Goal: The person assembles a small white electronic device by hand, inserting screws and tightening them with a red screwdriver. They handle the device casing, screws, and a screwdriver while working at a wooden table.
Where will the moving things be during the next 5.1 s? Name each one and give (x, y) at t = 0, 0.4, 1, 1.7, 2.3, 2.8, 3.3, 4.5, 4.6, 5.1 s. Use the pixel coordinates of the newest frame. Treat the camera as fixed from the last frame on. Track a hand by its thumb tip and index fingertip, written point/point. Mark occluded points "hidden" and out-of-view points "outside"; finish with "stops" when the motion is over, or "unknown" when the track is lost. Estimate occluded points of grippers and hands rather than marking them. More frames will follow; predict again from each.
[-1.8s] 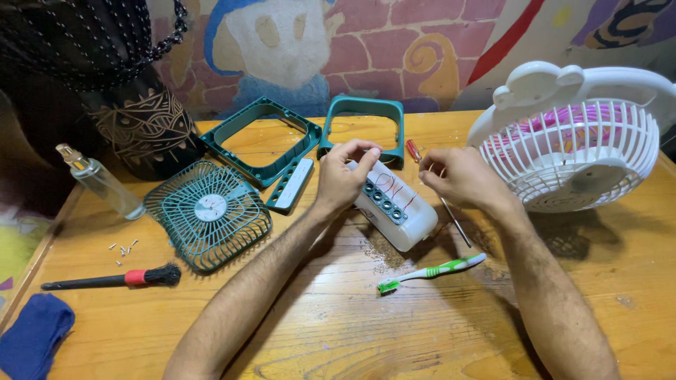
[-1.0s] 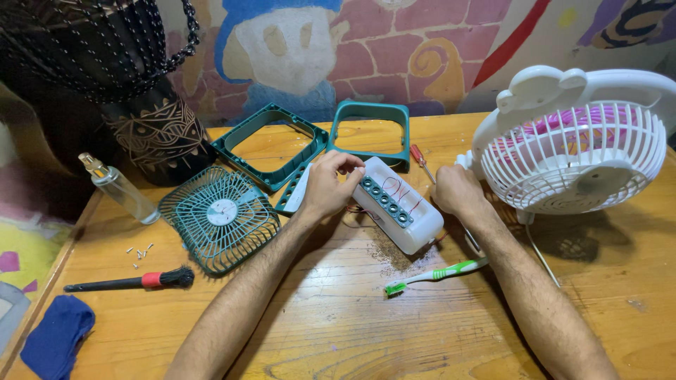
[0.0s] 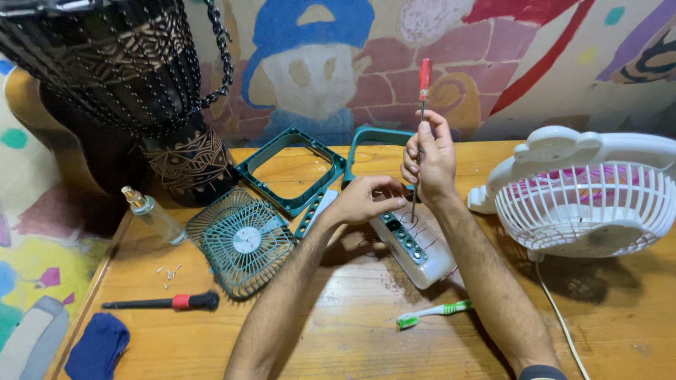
red-handled screwdriver: (419, 140) (414, 129) (439, 132) (438, 135) (429, 130) (398, 137) (407, 135) (407, 138) (405, 137) (399, 142)
left hand: (402, 204)/(404, 195) (405, 201)/(402, 200) (398, 197)/(396, 193) (396, 198)/(394, 193) (391, 198)/(389, 193) (389, 202)/(383, 196) (388, 203)/(383, 193) (389, 203)/(384, 195) (390, 203)/(387, 193) (392, 195)/(393, 194)
right hand: (425, 124)/(419, 115) (421, 125)/(413, 116) (444, 103)/(431, 103) (446, 113)/(432, 113) (436, 102)/(440, 79) (403, 105)/(389, 94) (423, 91)/(402, 83) (435, 95)/(415, 90) (431, 91)/(408, 92) (407, 98)/(400, 91)

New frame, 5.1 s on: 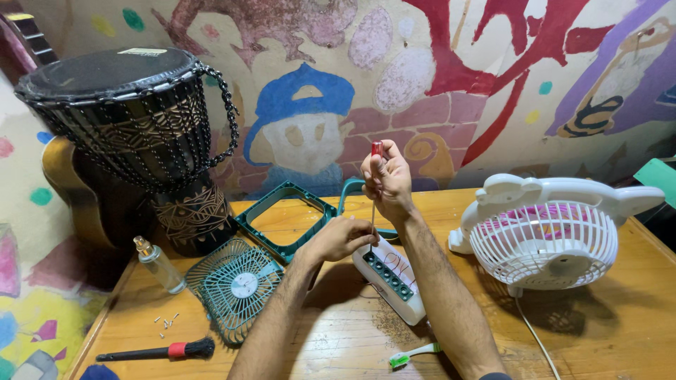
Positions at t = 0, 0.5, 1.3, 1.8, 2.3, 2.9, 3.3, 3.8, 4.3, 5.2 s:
left hand: (375, 239)/(375, 238) (375, 240)/(368, 236) (374, 244)/(380, 235) (372, 244)/(372, 238) (374, 244)/(365, 238) (372, 238)/(378, 235) (374, 240)/(373, 238) (376, 242)/(368, 239) (369, 226)/(377, 224) (381, 230)/(372, 225)
right hand: (379, 156)/(374, 150) (390, 159)/(367, 152) (389, 158)/(372, 160) (383, 161)/(369, 161) (381, 166)/(368, 168) (392, 158)/(371, 167) (385, 163)/(370, 166) (386, 164)/(374, 165) (385, 164)/(362, 165) (387, 164)/(372, 162)

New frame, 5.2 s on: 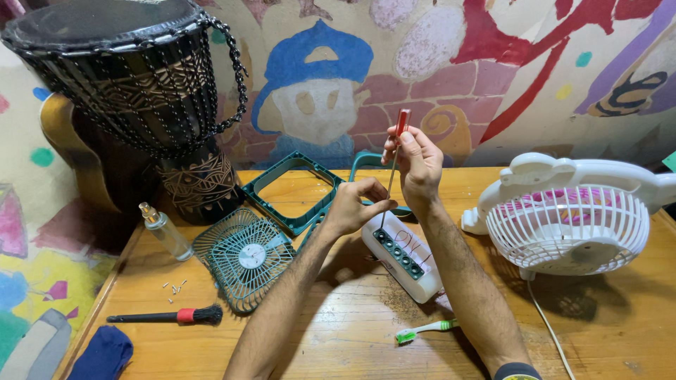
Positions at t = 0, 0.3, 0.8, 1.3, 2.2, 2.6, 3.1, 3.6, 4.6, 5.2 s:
red-handled screwdriver: (393, 167) (395, 167) (395, 169) (395, 166) (417, 160) (412, 182) (316, 210) (198, 257) (175, 257) (265, 219)
white device casing with green button strip: (401, 256) (401, 256) (401, 256) (401, 256) (403, 255) (386, 251) stops
left hand: (394, 205)/(386, 199) (391, 206)/(392, 196) (387, 206)/(387, 200) (395, 209)/(382, 202) (376, 231)/(381, 226) (375, 222)/(373, 218) (284, 249)/(281, 243) (123, 285)/(122, 278) (119, 282)/(117, 277) (224, 259)/(224, 254)
right hand: (408, 135)/(392, 132) (417, 130)/(391, 137) (413, 135)/(395, 136) (403, 145)/(392, 141) (437, 133)/(410, 135) (400, 150)/(390, 159) (305, 218)/(309, 214) (183, 266)/(186, 256) (159, 265)/(159, 258) (233, 211)/(217, 194)

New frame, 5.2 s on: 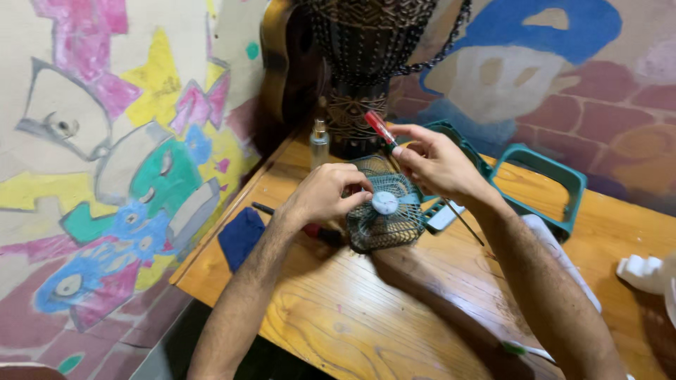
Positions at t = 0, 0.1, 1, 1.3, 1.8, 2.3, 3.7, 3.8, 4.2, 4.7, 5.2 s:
red-handled screwdriver: (423, 174) (458, 176) (599, 176) (596, 169) (596, 176) (585, 172) (569, 171) (565, 171) (565, 171) (568, 170) (562, 173)
white device casing with green button strip: (558, 259) (558, 259) (540, 273) (543, 271) (542, 271) (536, 270) (534, 273) (534, 272) (532, 272) (536, 273) (541, 271)
left hand: (369, 196)/(368, 192) (399, 206)/(396, 199) (507, 232)/(515, 228) (510, 232)/(515, 228) (513, 236)/(518, 228) (508, 235)/(511, 228) (517, 235)/(508, 229) (517, 236)/(508, 229) (516, 236)/(509, 227) (525, 240)/(513, 229) (576, 151)/(577, 119)
right hand: (398, 155)/(386, 133) (437, 147)/(426, 129) (660, 148)/(634, 130) (653, 145)/(624, 127) (653, 148)/(627, 130) (621, 135)/(635, 118) (619, 136)/(585, 130) (613, 135)/(576, 132) (592, 138)/(581, 132) (615, 132)/(572, 142) (609, 138)/(580, 136)

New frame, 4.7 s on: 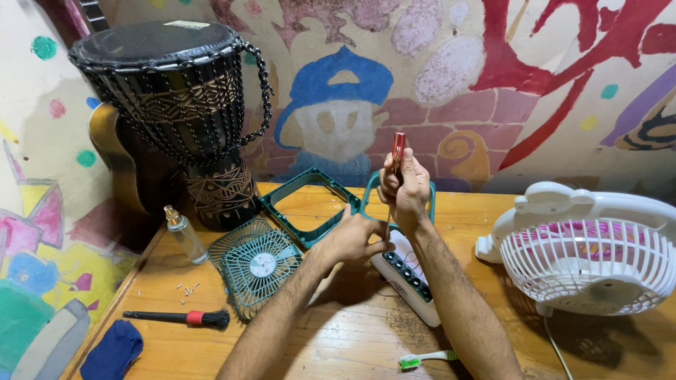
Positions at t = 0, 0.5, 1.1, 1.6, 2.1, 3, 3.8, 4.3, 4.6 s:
red-handled screwdriver: (393, 188) (388, 192) (384, 195) (378, 201) (386, 199) stops
left hand: (393, 252)/(386, 244) (386, 173)/(384, 147) (393, 159)/(407, 153) (378, 168)/(388, 147) (369, 262)/(379, 247) (381, 262)/(379, 254) (375, 261)/(375, 257) (373, 260)/(378, 256) (376, 264)/(378, 255)
right hand: (410, 151)/(388, 166) (404, 158)/(390, 160) (404, 157)/(387, 175) (399, 159)/(377, 174) (411, 160)/(381, 174) (412, 164)/(385, 167) (399, 171)/(392, 169) (408, 174)/(396, 167) (409, 168)/(385, 175)

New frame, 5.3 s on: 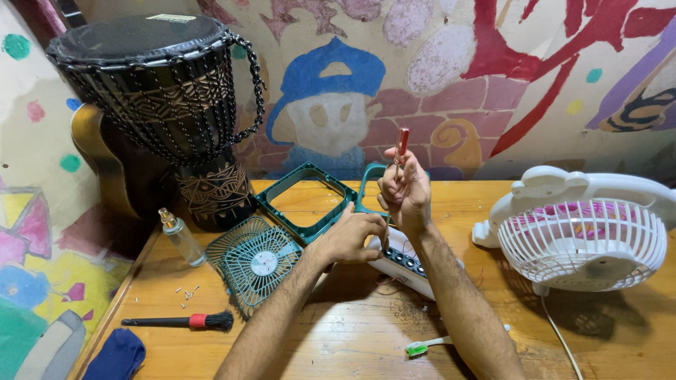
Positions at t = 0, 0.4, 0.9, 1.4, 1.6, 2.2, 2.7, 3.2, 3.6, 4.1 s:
red-handled screwdriver: (394, 189) (391, 189) (388, 188) (404, 183) (405, 184) (404, 185) (405, 185) (370, 213) (290, 248) (260, 266)
small silver screw: hidden hidden hidden hidden hidden hidden hidden hidden (218, 271) (188, 287)
left hand: (377, 256)/(381, 250) (376, 256)/(382, 252) (376, 256)/(382, 250) (380, 259)/(387, 250) (382, 258)/(393, 250) (379, 266)/(387, 255) (385, 257)/(386, 247) (331, 250)/(333, 244) (214, 274)/(214, 267) (186, 290)/(186, 284)
right hand: (417, 162)/(390, 159) (409, 164)/(387, 171) (401, 165)/(380, 176) (422, 156)/(400, 167) (419, 155)/(399, 167) (419, 154)/(400, 165) (419, 154)/(400, 164) (354, 186)/(346, 194) (274, 248)/(277, 256) (234, 265)/(246, 264)

